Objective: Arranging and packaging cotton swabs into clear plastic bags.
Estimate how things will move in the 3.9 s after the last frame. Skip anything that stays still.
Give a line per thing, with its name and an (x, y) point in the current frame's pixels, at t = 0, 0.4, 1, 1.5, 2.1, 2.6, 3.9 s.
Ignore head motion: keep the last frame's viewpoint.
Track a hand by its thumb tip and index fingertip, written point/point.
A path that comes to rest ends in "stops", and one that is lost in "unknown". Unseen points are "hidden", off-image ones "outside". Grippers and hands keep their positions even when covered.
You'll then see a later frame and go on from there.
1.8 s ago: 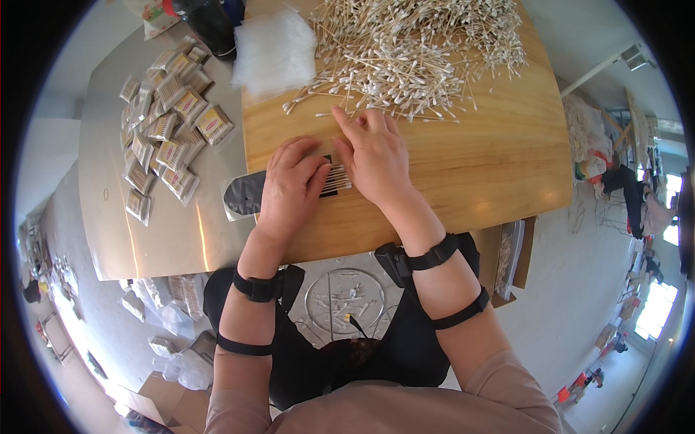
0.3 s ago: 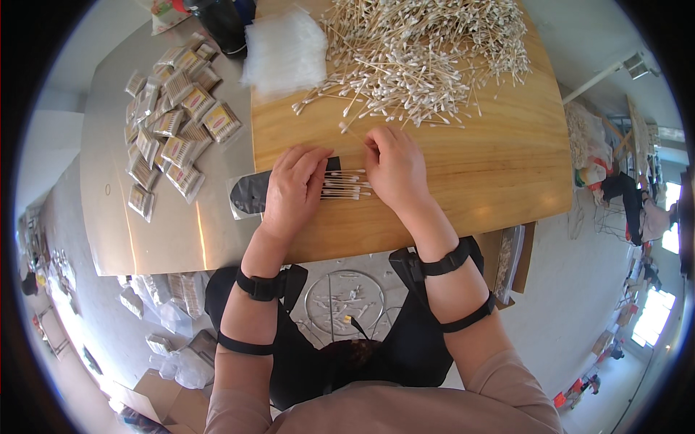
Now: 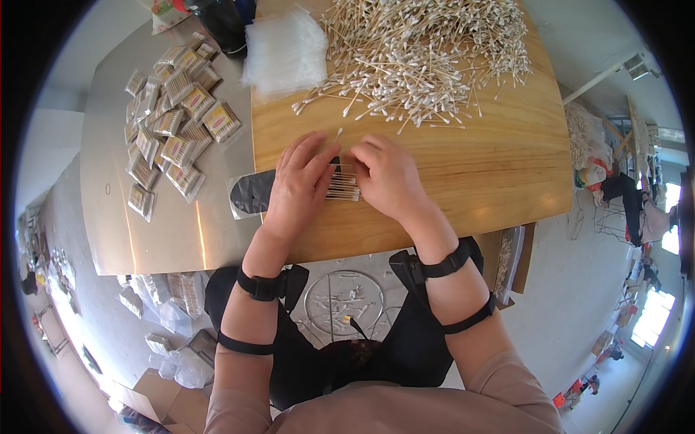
left hand: (329, 167)/(333, 150) (326, 170)/(325, 164) (296, 161)/(318, 137) (280, 168)/(306, 137) (352, 197)/(337, 139) (344, 181)/(320, 126) (300, 164)/(322, 130)
right hand: (359, 169)/(351, 163) (356, 147)/(357, 143) (342, 181)/(355, 147) (372, 142)/(354, 124) (394, 143)/(373, 127) (394, 145)/(373, 129) (373, 177)/(366, 188)

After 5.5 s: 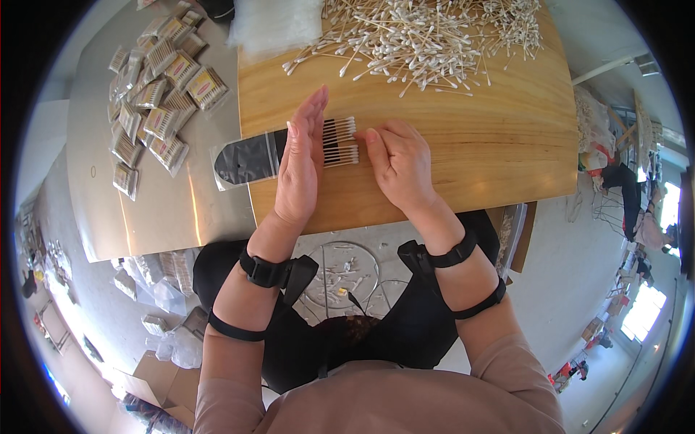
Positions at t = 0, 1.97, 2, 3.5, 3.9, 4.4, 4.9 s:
bunch of cotton swabs: (337, 142) (307, 143) (305, 144) (266, 155) (262, 156) (262, 155) (255, 156)
right hand: (370, 132)/(362, 138) (327, 159)/(326, 115) (326, 159)/(326, 116) (279, 184)/(300, 124) (279, 190)/(302, 129) (283, 165)/(303, 110) (347, 105)/(357, 81)

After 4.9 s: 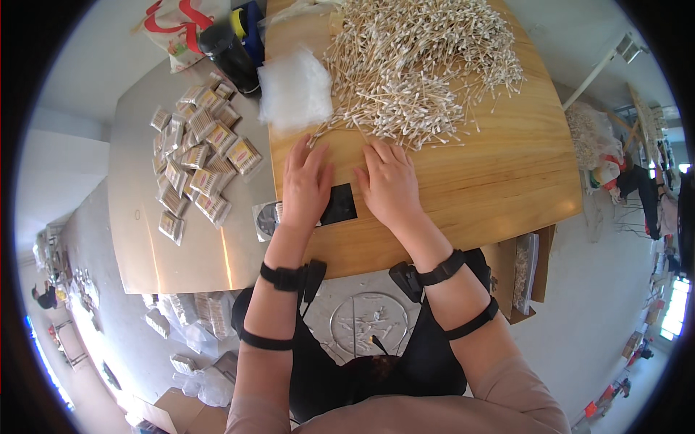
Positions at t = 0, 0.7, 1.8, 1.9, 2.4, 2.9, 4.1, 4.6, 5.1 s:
bunch of cotton swabs: hidden (364, 185) (345, 191) (344, 192) (345, 192) (347, 196) (362, 202) (367, 214) (361, 214)
left hand: (327, 165)/(322, 144) (340, 208)/(346, 195) (333, 197)/(329, 192) (330, 192)/(326, 186) (327, 187)/(324, 186) (328, 187)/(325, 185) (347, 200)/(348, 194) (354, 208)/(354, 202) (337, 188)/(337, 182)
right hand: (360, 169)/(366, 147) (394, 172)/(397, 169) (394, 185)/(396, 183) (391, 186)/(394, 185) (392, 185)/(395, 183) (375, 199)/(377, 197) (406, 175)/(410, 171) (389, 176)/(391, 175) (373, 190)/(374, 187)

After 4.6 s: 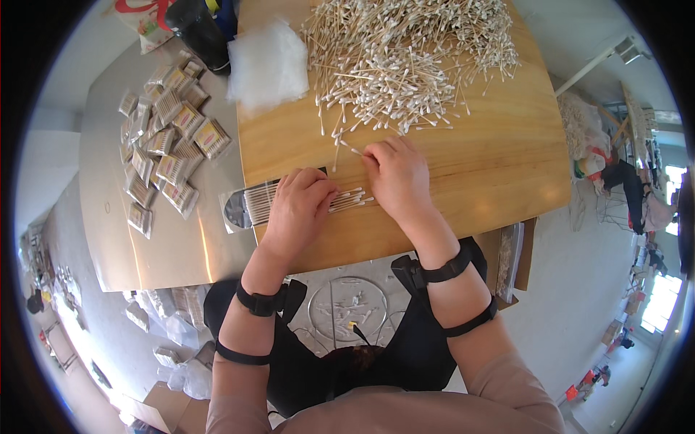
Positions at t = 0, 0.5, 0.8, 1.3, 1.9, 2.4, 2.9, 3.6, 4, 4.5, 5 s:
bunch of cotton swabs: (345, 200) (338, 200) (342, 200) (343, 197) (338, 199) (341, 197) (342, 201) (345, 198) (340, 194) (337, 191) (332, 193)
left hand: (330, 194)/(330, 187) (312, 171)/(312, 164) (317, 180)/(320, 175) (324, 182)/(325, 171) (279, 169)/(303, 150) (278, 176)/(300, 150) (314, 171)/(313, 152) (322, 186)/(322, 177) (339, 214)/(329, 169) (336, 210)/(324, 168) (298, 174)/(300, 147)
right hand: (370, 158)/(372, 157) (351, 174)/(353, 170) (360, 167)/(358, 159) (353, 154)/(353, 146) (373, 171)/(362, 166) (380, 183)/(371, 172) (358, 175)/(349, 168) (365, 155)/(360, 150) (360, 157)/(357, 152) (357, 171)/(344, 166) (359, 165)/(355, 149)

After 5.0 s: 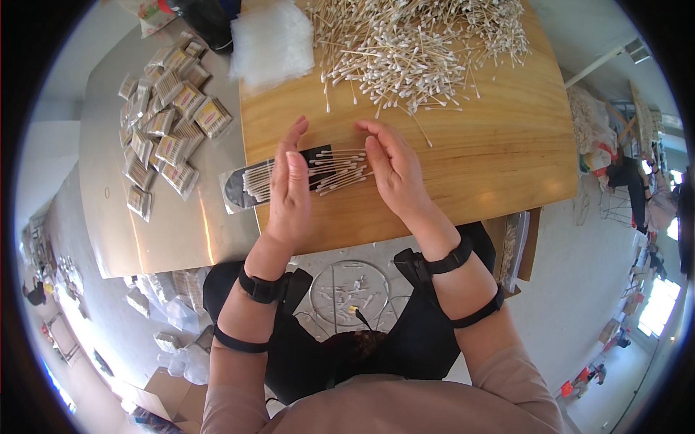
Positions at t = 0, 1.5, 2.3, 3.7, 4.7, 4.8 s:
bunch of cotton swabs: (338, 171) (290, 175) hidden hidden hidden hidden
left hand: (303, 151)/(306, 125) (207, 173)/(237, 134) (206, 173)/(234, 138) (237, 154)/(251, 132) (288, 157)/(300, 128) (290, 158)/(299, 129)
right hand: (367, 144)/(363, 127) (297, 203)/(292, 157) (278, 212)/(288, 152) outside (320, 155)/(311, 132) (320, 153)/(310, 128)

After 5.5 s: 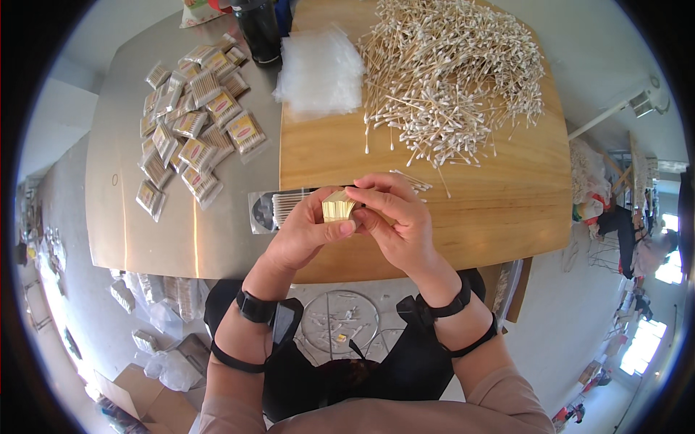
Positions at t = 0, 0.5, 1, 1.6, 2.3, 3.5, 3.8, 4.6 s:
stack of yellow paper labels: (339, 207) (339, 212) (340, 216) (341, 222) (338, 223) (246, 162) (239, 164) (281, 181)
single yellow paper label: hidden (356, 214) (361, 213) (366, 213) (370, 213) (295, 157) (319, 156) hidden
left hand: (352, 224)/(358, 195) (343, 217)/(360, 200) (347, 220)/(359, 216) (348, 228)/(357, 228) (344, 230)/(353, 228) (227, 154)/(263, 154) (221, 153)/(255, 151) (272, 170)/(311, 168)
right hand: (355, 214)/(348, 193) (359, 212)/(359, 206) (366, 215)/(367, 209) (366, 221)/(371, 215) (372, 214)/(376, 210) (321, 159)/(306, 155) (343, 169)/(329, 167) (291, 216)/(275, 154)

